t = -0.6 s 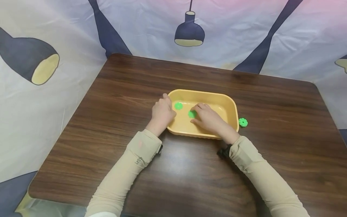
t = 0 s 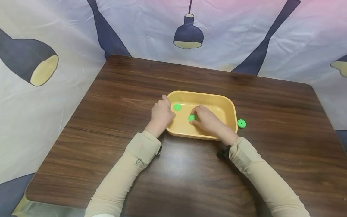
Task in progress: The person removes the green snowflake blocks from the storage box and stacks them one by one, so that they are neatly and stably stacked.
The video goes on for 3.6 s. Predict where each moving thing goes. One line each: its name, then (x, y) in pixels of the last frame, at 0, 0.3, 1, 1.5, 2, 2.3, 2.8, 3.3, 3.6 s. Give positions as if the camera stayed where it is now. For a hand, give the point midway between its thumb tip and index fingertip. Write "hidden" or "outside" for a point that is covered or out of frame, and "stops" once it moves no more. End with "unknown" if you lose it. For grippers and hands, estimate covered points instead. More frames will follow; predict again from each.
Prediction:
green snowflake block: (192, 118) (193, 117) (229, 114) (244, 117) (242, 122) (241, 122) (241, 122) (241, 124) hidden
right hand: (187, 119) (186, 117) (225, 116) (240, 118) (238, 123) (237, 123) (237, 123) (236, 115) (219, 111)

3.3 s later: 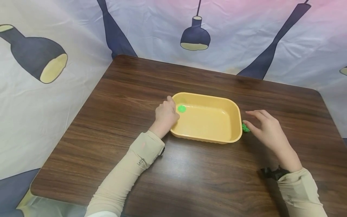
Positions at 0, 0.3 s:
right hand: (242, 118) (224, 114)

